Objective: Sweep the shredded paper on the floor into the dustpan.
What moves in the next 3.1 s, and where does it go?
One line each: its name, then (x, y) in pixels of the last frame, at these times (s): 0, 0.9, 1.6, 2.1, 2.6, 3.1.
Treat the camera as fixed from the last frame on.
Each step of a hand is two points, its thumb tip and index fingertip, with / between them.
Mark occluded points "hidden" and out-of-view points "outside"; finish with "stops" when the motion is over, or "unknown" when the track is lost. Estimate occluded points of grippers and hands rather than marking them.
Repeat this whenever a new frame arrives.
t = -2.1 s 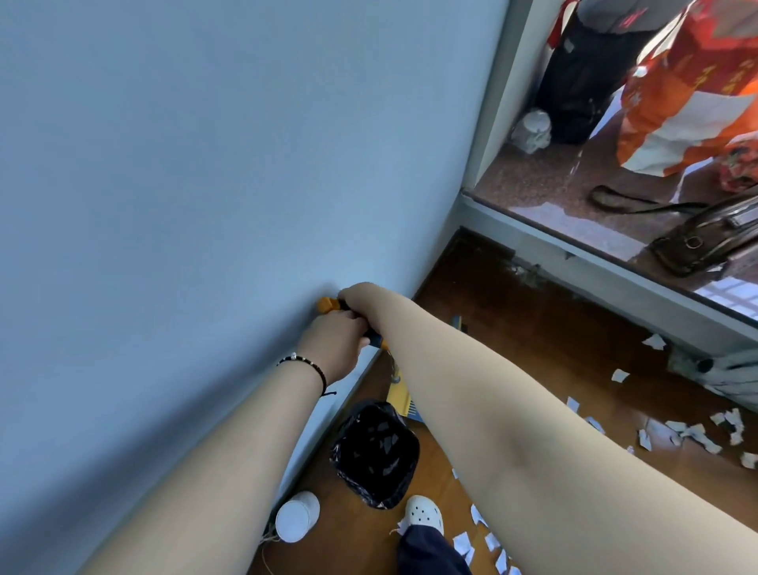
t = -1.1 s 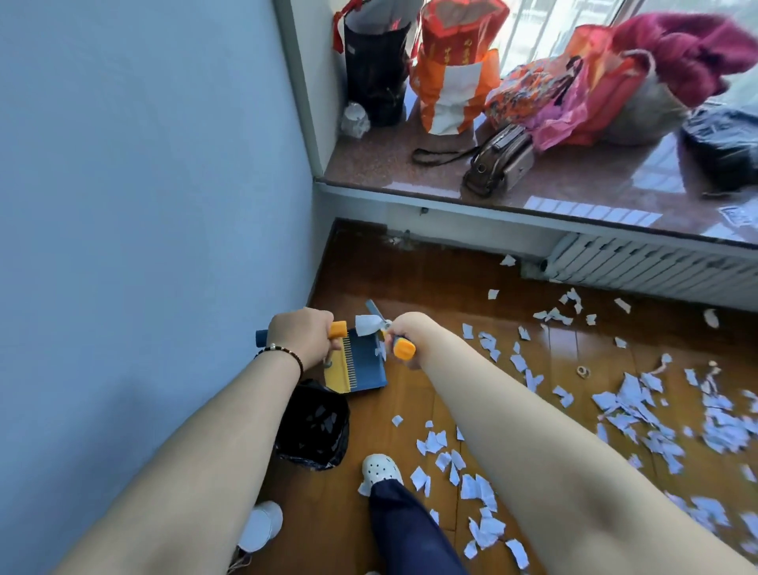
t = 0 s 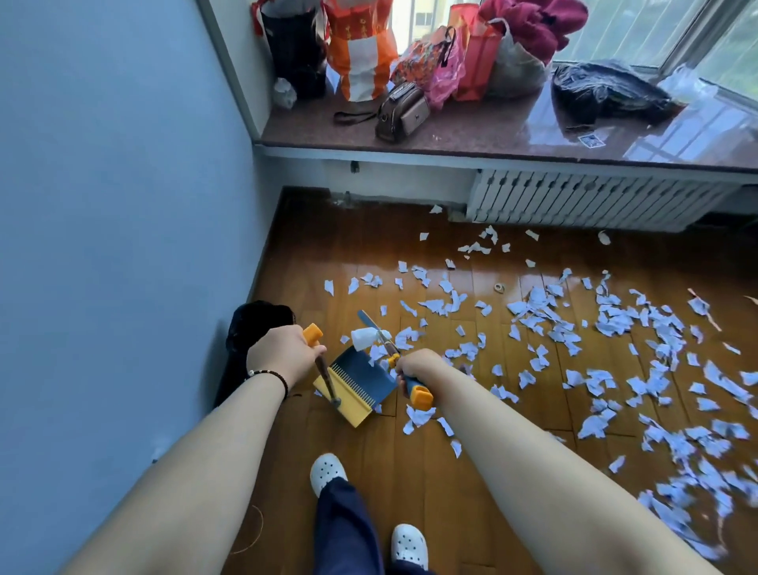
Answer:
blue broom with orange-tipped handle: (390, 352) (342, 416) (338, 424) (336, 430) (339, 434) (360, 446)
blue and yellow long-handled dustpan: (354, 384) (287, 461) (261, 447) (277, 442) (289, 442) (313, 451)
bunch of shredded white paper: hidden hidden hidden (273, 431) (288, 429) (313, 438)
left hand: (324, 342)/(303, 352) (244, 434)/(225, 453) (229, 418)/(210, 428) (254, 419)/(234, 423) (261, 414)/(238, 420) (288, 423)/(268, 423)
right hand: (405, 373)/(399, 373) (352, 438)/(347, 444) unknown

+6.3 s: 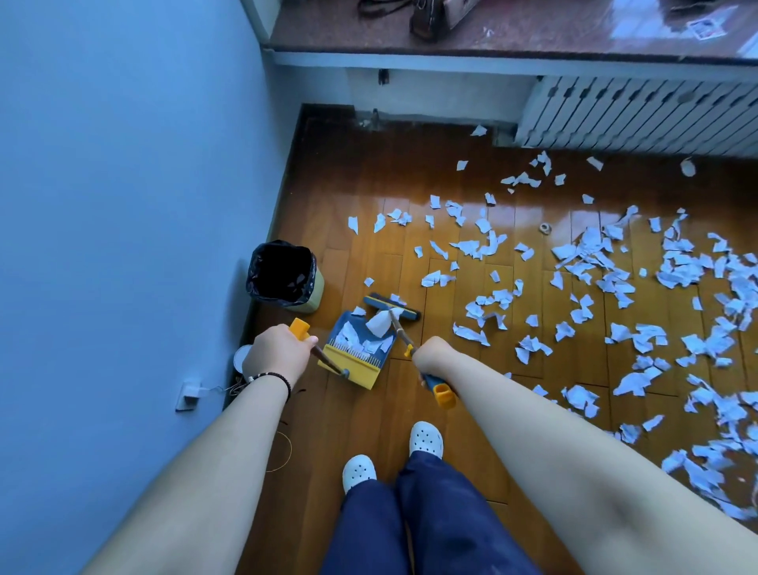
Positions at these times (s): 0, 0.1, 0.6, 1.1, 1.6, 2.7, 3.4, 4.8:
blue broom with orange-tipped handle: (404, 338) (398, 350) (397, 358) (364, 374) (348, 374) (315, 418) (316, 416) (382, 262)
blue and yellow long-handled dustpan: (355, 351) (354, 352) (350, 359) (323, 379) (295, 391) (266, 419) (268, 417) (347, 284)
bunch of shredded white paper: (356, 340) (354, 340) (353, 349) (326, 367) (299, 380) (271, 407) (272, 408) (349, 276)
left hand: (310, 333)/(291, 346) (310, 334)/(291, 348) (300, 341)/(281, 355) (274, 358)/(253, 368) (240, 362)/(218, 377) (224, 394)/(206, 406) (225, 401)/(207, 415) (314, 261)/(298, 272)
right hand: (423, 361)/(424, 370) (422, 370)/(422, 376) (423, 384)/(421, 391) (379, 397)/(378, 398) (371, 399)/(367, 408) (345, 437)/(343, 449) (338, 438)/(332, 453) (397, 282)/(397, 279)

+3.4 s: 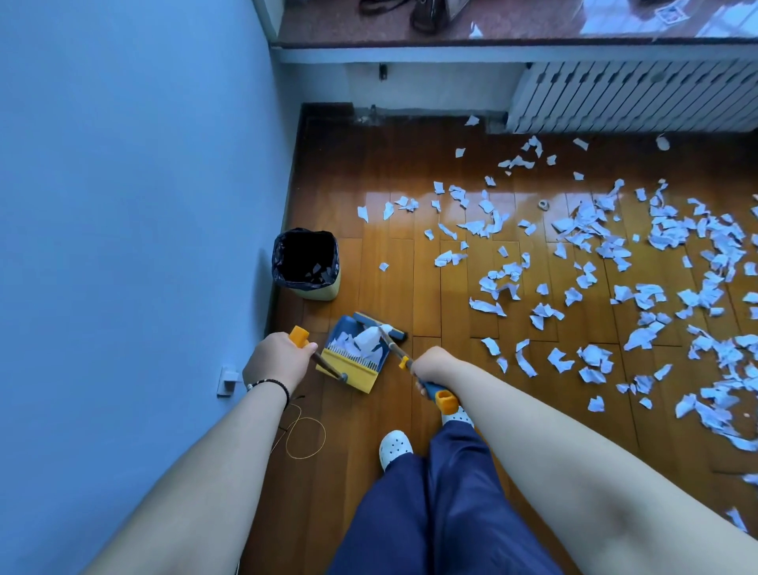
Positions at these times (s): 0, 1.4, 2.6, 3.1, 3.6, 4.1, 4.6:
blue broom with orange-tipped handle: (397, 351) (439, 210) (500, 196) (466, 211) (470, 183) (471, 161) (486, 148)
blue and yellow long-handled dustpan: (353, 354) (408, 233) (444, 196) (436, 196) (421, 179) (437, 149) (445, 143)
bunch of shredded white paper: (355, 346) (408, 226) (447, 193) (440, 190) (424, 175) (439, 145) (447, 140)
left hand: (312, 343)/(296, 357) (376, 214)/(363, 225) (414, 181)/(399, 188) (419, 170)/(402, 178) (399, 155)/(381, 163) (415, 131)/(400, 139) (412, 124)/(397, 130)
right hand: (419, 369)/(419, 380) (454, 228)/(456, 222) (507, 220)/(511, 218) (486, 235)/(483, 237) (481, 209)/(477, 214) (486, 185)/(483, 180) (505, 171)/(504, 172)

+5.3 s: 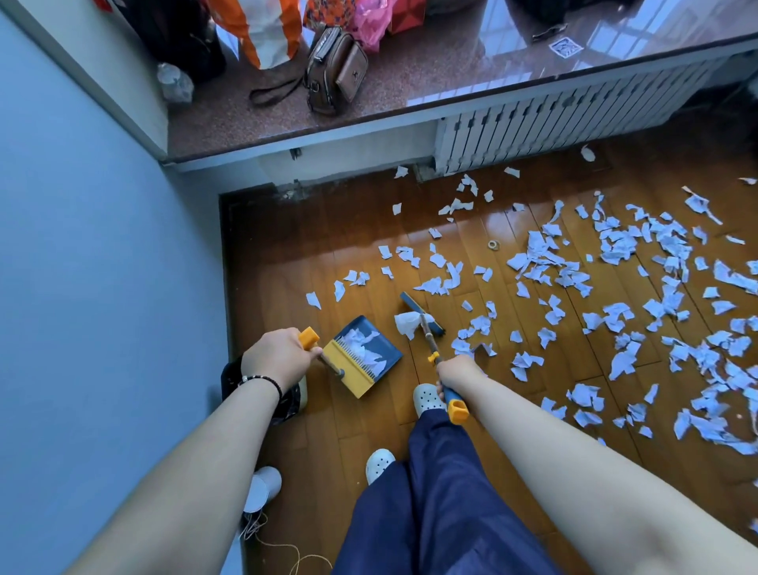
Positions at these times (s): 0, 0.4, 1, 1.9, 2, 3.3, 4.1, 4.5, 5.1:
blue broom with orange-tipped handle: (430, 341) (394, 373) (380, 314) (395, 249) (409, 243) (431, 246) (435, 254) (467, 257) (469, 261)
blue and yellow long-handled dustpan: (360, 357) (358, 375) (341, 341) (348, 286) (353, 278) (395, 236) (392, 242) (395, 245) (394, 253)
bunch of shredded white paper: (364, 350) (364, 367) (342, 332) (348, 279) (354, 271) (398, 230) (398, 236) (404, 240) (404, 249)
left hand: (320, 341)/(299, 353) (325, 352)/(307, 364) (301, 335)/(291, 358) (316, 284)/(309, 306) (323, 276)/(314, 296) (370, 224)/(357, 235) (360, 228)/(339, 238) (357, 222)/(335, 228) (369, 223)/(349, 226)
right hand: (442, 368)/(441, 374) (420, 398)/(422, 404) (405, 339)/(405, 344) (436, 263)/(424, 262) (454, 259)/(442, 259) (456, 270)/(457, 275) (454, 283)/(450, 289) (474, 286)/(471, 289) (469, 287)/(465, 290)

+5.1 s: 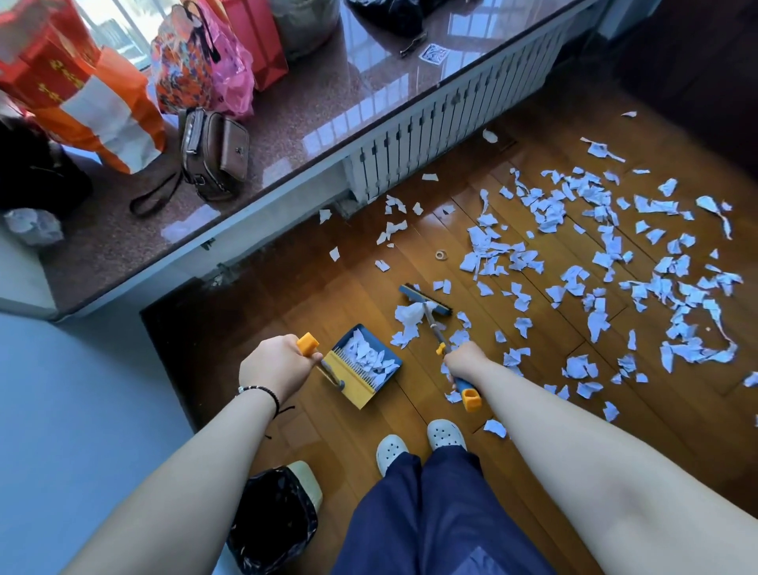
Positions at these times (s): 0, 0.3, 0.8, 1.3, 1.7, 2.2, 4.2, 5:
blue broom with orange-tipped handle: (437, 333) (422, 351) (417, 356) (420, 348) (400, 369) (429, 377) (568, 446) (551, 475)
blue and yellow long-handled dustpan: (359, 366) (379, 351) (377, 352) (369, 361) (371, 369) (386, 383) (535, 440) (509, 475)
bunch of shredded white paper: (367, 358) (386, 341) (385, 342) (376, 350) (379, 359) (391, 373) (542, 428) (520, 463)
left hand: (318, 346)/(297, 358) (349, 329)/(330, 342) (349, 322)/(330, 333) (330, 342)/(310, 353) (335, 339)/(314, 350) (343, 364)/(320, 377) (492, 409)/(474, 423) (467, 444)/(440, 457)
right hand: (449, 363)/(444, 365) (439, 377)/(442, 379) (441, 384)/(439, 388) (435, 371)/(436, 375) (419, 398)/(413, 403) (446, 406)/(446, 410) (586, 478)/(587, 483) (575, 527)/(573, 532)

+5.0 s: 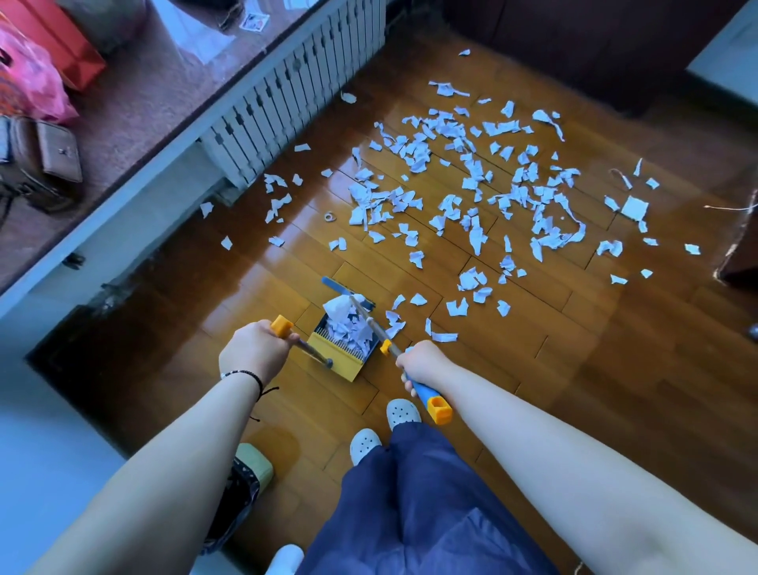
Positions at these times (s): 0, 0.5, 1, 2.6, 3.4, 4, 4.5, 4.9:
blue broom with orange-tipped handle: (379, 333) (417, 344) (383, 365) (338, 354) (377, 362) (457, 379) (469, 390) (435, 402)
blue and yellow long-handled dustpan: (341, 343) (323, 375) (335, 367) (296, 361) (313, 382) (380, 391) (404, 394) (409, 393)
bunch of shredded white paper: (348, 330) (334, 365) (345, 356) (301, 348) (319, 370) (389, 383) (412, 386) (417, 385)
left hand: (298, 327)/(277, 345) (273, 360)/(249, 372) (301, 342)/(277, 354) (254, 357)/(238, 376) (260, 374)/(236, 389) (340, 364)/(315, 372) (375, 367)/(354, 375) (381, 366)/(362, 375)
right hand: (405, 366)/(403, 369) (425, 371)/(420, 372) (402, 397)/(395, 404) (364, 372)/(366, 375) (400, 393)/(399, 397) (468, 412)/(465, 409) (479, 422)/(469, 433) (446, 437)/(443, 442)

